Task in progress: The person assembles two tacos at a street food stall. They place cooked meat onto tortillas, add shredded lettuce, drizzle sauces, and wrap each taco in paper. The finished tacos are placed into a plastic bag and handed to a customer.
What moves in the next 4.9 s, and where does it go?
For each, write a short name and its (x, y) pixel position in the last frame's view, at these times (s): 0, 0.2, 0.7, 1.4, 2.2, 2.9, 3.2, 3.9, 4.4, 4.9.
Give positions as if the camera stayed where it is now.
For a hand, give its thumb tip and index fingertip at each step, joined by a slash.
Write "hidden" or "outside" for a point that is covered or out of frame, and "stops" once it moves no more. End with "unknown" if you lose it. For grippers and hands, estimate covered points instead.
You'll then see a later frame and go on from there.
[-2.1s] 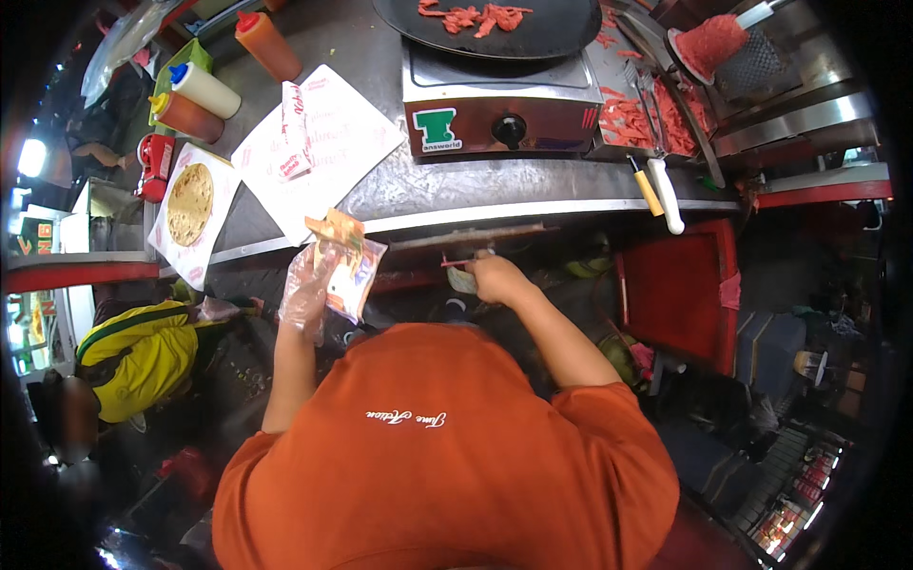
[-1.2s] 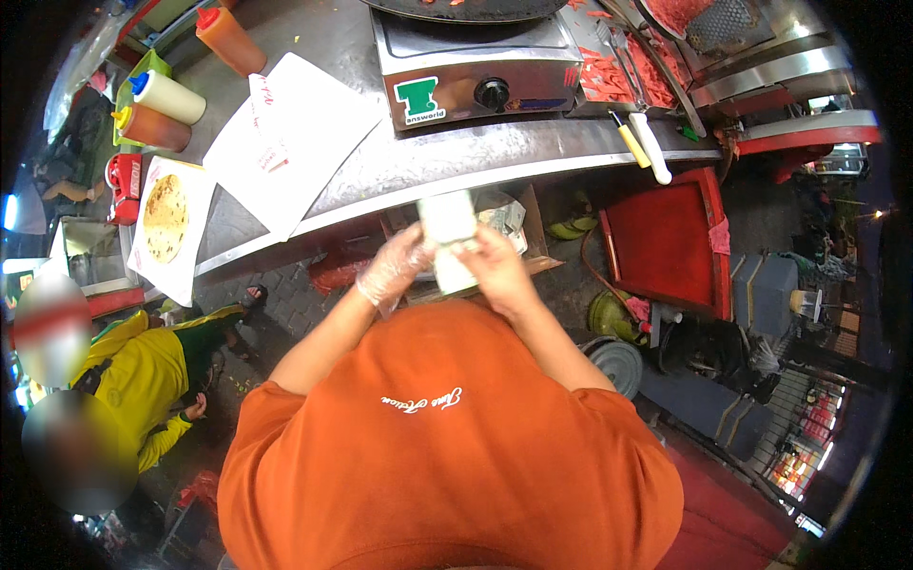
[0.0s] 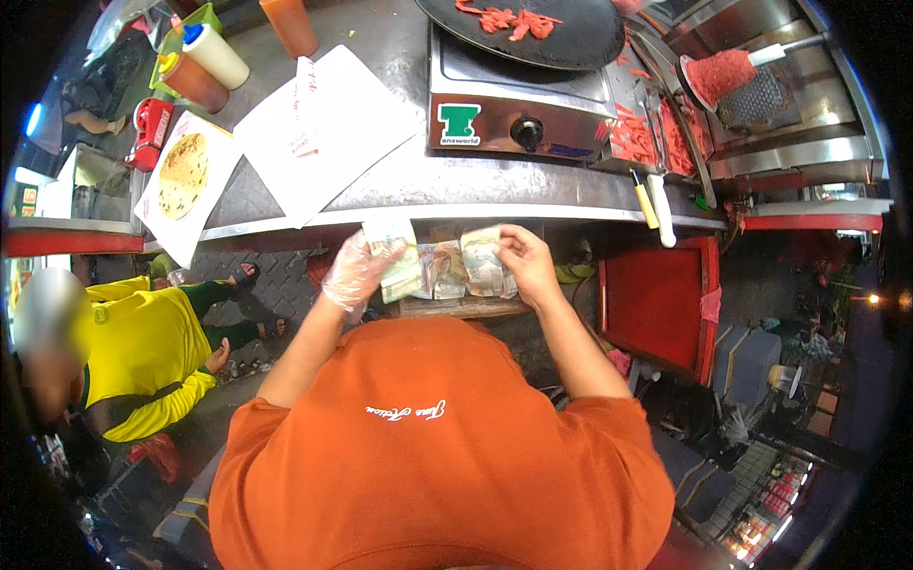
pale green banknotes: (394, 256) (430, 258) (358, 239) (191, 346) hidden hidden hidden hidden hidden hidden
grey-beige banknote: (482, 252) (485, 227) (361, 215) (181, 340) hidden hidden hidden hidden hidden hidden
metal tongs: (655, 131) (655, 131) (655, 131) (655, 131) (655, 131) (655, 131) (650, 124) (580, 2) (492, 14) outside
portion of red meat strips: (506, 21) (506, 21) (506, 21) (506, 21) (506, 21) (506, 21) (506, 21) outside (494, 0) (510, 10)
printed paper sleeve: (304, 108) (304, 108) (304, 108) (304, 108) (304, 108) (304, 108) (304, 108) (304, 108) (304, 108) (319, 92)
left hand: (403, 247)/(402, 238) (424, 248)/(428, 239) (368, 249)/(353, 217) (339, 338)/(339, 332) (408, 330)/(412, 331) (394, 236)/(390, 247) (356, 281)/(352, 275) (324, 305)/(325, 303) (302, 259)/(321, 260) (338, 109)/(303, 80)
right hand: (494, 249)/(493, 232) (488, 255)/(487, 226) (362, 204)/(357, 197) (172, 338)/(180, 335) (461, 341)/(460, 334) (559, 216)/(549, 205) (644, 149)/(657, 143) (614, 28)/(609, 16) (518, 12)/(516, 34) outside

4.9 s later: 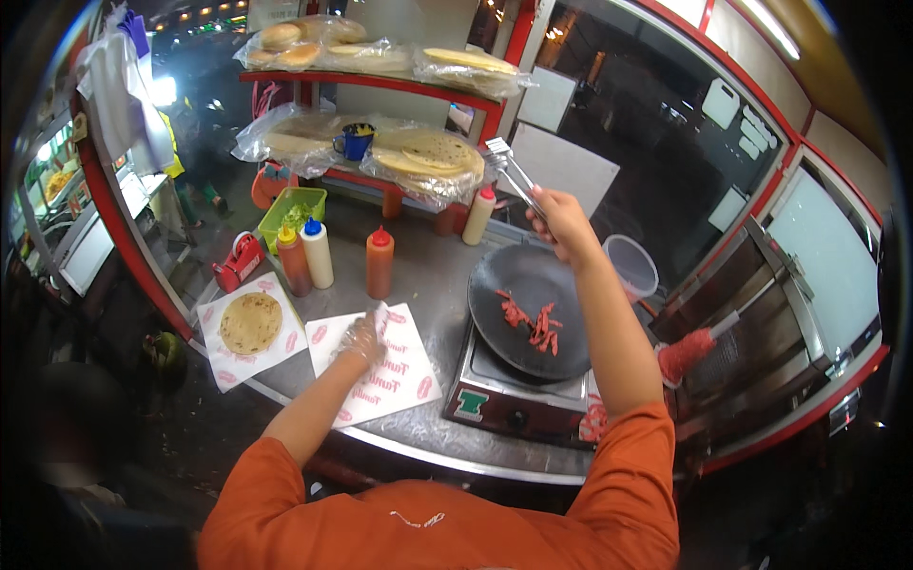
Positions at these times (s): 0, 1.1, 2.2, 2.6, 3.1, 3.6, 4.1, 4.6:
metal tongs: (516, 178) (511, 172) (419, 401) (416, 374) (425, 375) (397, 396) (395, 405) (446, 381)
printed paper sleeve: (377, 328) (425, 284) stops
left hand: (386, 348)/(368, 311) (359, 399)/(357, 378) (344, 373)/(335, 346) (358, 387)/(341, 355) (353, 375)/(349, 352) (362, 385)/(354, 355) stops
right hand: (536, 191)/(528, 207) (521, 167)/(524, 182) (425, 432)/(436, 422) (418, 403)/(428, 389) (424, 411)/(436, 391) (412, 423)/(416, 405) (409, 429)/(412, 413) (453, 407)/(447, 404)

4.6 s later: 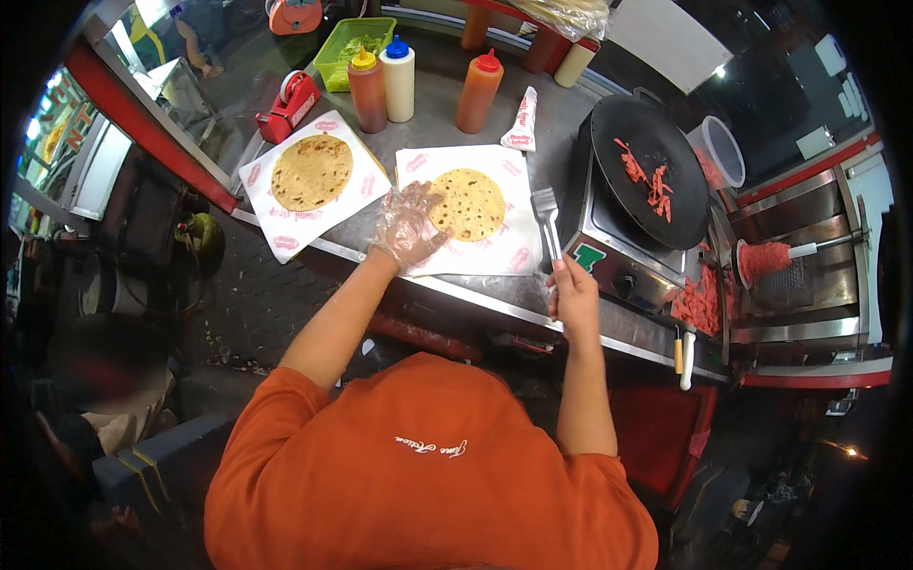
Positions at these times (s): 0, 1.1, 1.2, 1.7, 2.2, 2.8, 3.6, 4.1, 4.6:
metal tongs: (551, 232) (521, 245) (555, 248) (707, 245) (694, 208) (703, 196) (712, 237) (732, 330) (694, 191)
portion of red meat strips: (646, 180) (646, 180) (646, 180) (646, 180) (661, 173) (674, 194) (672, 192) (672, 192) (678, 181)
left hand: (448, 234)/(438, 197) (423, 293)/(422, 263) (419, 291)/(423, 263) (433, 335)/(441, 321) (449, 343)/(452, 340) (432, 354)/(423, 366) (422, 344)/(412, 352) (421, 342)/(411, 349) (419, 331)/(409, 337)
right hand: (559, 263)/(549, 258) (537, 270)/(543, 261) (545, 275)/(560, 262) (716, 252)/(705, 255) (714, 232)/(722, 213) (716, 221)/(718, 216) (718, 260)/(723, 249) (744, 351)/(746, 333) (694, 216)/(706, 206)

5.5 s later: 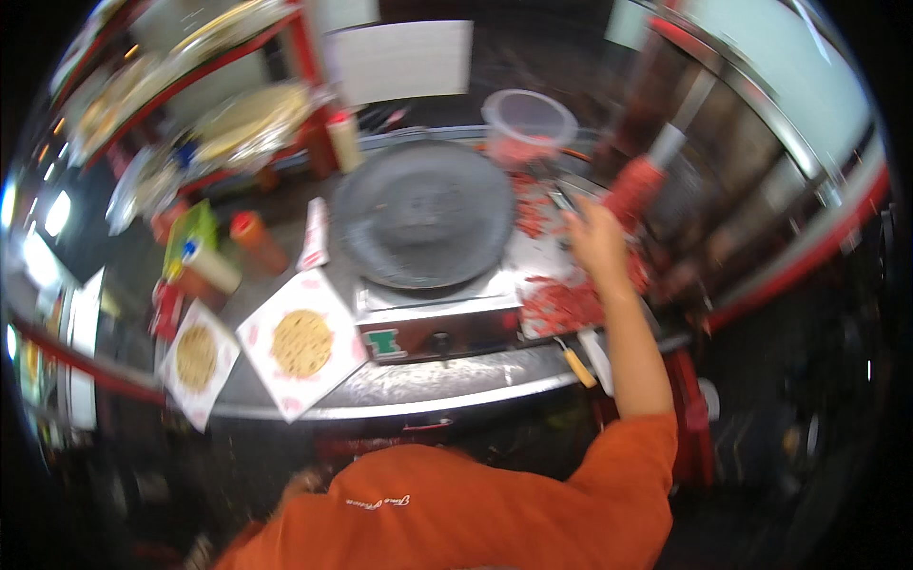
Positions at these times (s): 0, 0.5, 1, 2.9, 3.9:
metal tongs: (565, 204) (351, 331) (231, 380) (345, 396) (358, 372)
left hand: (335, 448)/(338, 455) (329, 455)/(331, 454) (217, 387)/(213, 379) (216, 236)/(215, 230) (207, 231)/(205, 233)
right hand: (569, 213)/(580, 195) (390, 363)/(381, 336) (251, 387)/(246, 374) (343, 427)/(350, 418) (369, 407)/(378, 390)

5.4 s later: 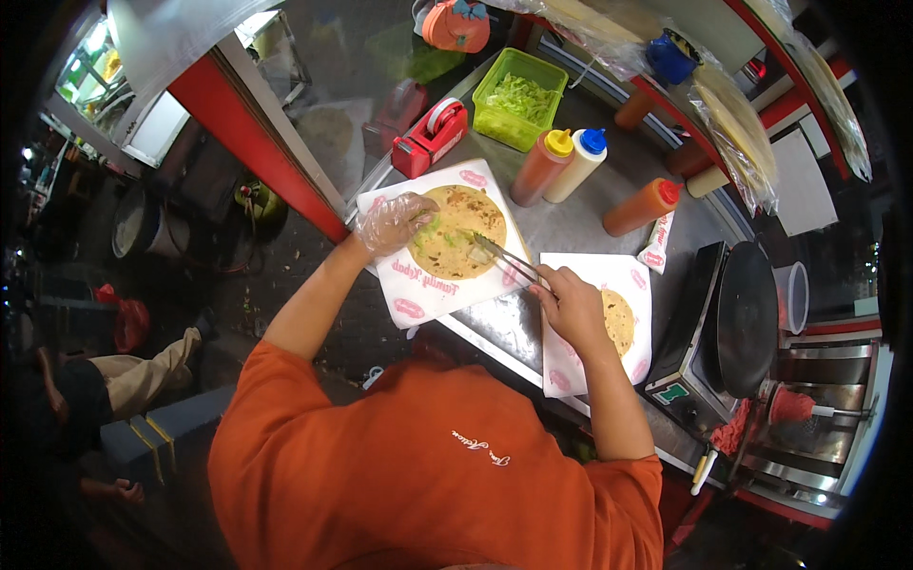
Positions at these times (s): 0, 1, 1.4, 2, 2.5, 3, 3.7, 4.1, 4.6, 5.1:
metal tongs: (511, 261) (524, 242) (650, 333) (615, 361) (634, 373) (647, 375) (614, 346) (613, 359) (644, 357) (574, 299)
handful of shredded lettuce: (432, 225) (443, 209) (466, 238) stops
clump of shredded lettuce: hidden hidden (607, 312) (604, 333) (605, 337) (605, 337) (602, 333) (594, 317) (599, 323) (599, 323)
yellow-capped sauce bottle: (542, 167) (542, 167) (542, 167) (542, 167) (590, 190) (608, 196) stops
blue-capped white sauce bottle: (575, 165) (575, 165) (575, 165) (575, 165) (617, 174) (631, 173) stops
left hand: (430, 222)/(434, 210) (438, 182)/(443, 173) (615, 299)/(614, 292) (528, 216)/(517, 182) (552, 219)/(558, 196) (577, 170)/(575, 164) (583, 330)/(585, 304) (566, 307)/(567, 289) (541, 187)/(545, 180) (449, 314)/(451, 300)
right hand: (537, 290)/(542, 272) (532, 282)/(538, 270) (634, 369)/(634, 360) (609, 394)/(620, 383) (620, 399)/(634, 389) (627, 399)/(638, 395) (612, 380)/(624, 368) (611, 388)/(625, 376) (627, 391)/(631, 381) (572, 339)/(587, 322)

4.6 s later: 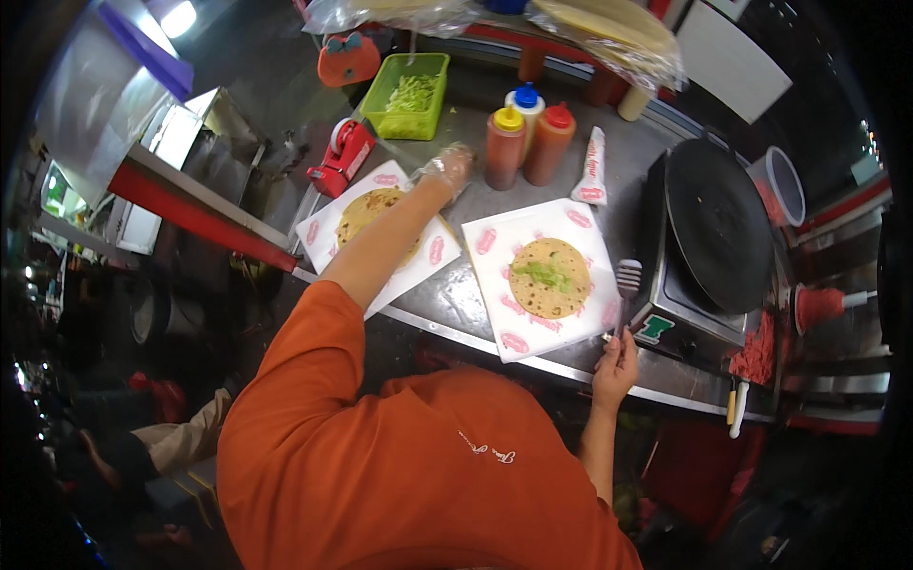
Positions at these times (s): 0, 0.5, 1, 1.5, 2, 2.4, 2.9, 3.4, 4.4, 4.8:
metal tongs: (623, 299) (512, 259) (446, 255) (657, 284) (757, 301) (753, 249) (754, 240) (790, 261) (434, 248) (425, 237)
portion of red meat strips: hidden hidden hidden hidden (759, 259) (758, 246) (759, 243) (782, 256) (376, 249) (375, 246)
left hand: (465, 167)/(469, 159) (382, 304)/(386, 291) (383, 308)/(375, 291) (369, 313)/(366, 288) (520, 415)/(526, 406) (466, 392)/(463, 382) (434, 400)/(431, 392) (294, 380)/(304, 365) (376, 263)/(361, 227) (363, 272)/(360, 259)
right hand: (613, 340)/(618, 330) (520, 298)/(532, 278) (466, 286)/(474, 263) (658, 347)/(663, 306) (750, 318)/(752, 311) (747, 268)/(749, 256) (749, 261)/(750, 250) (796, 278)/(797, 268) (467, 265)/(454, 238) (451, 262)/(442, 233)

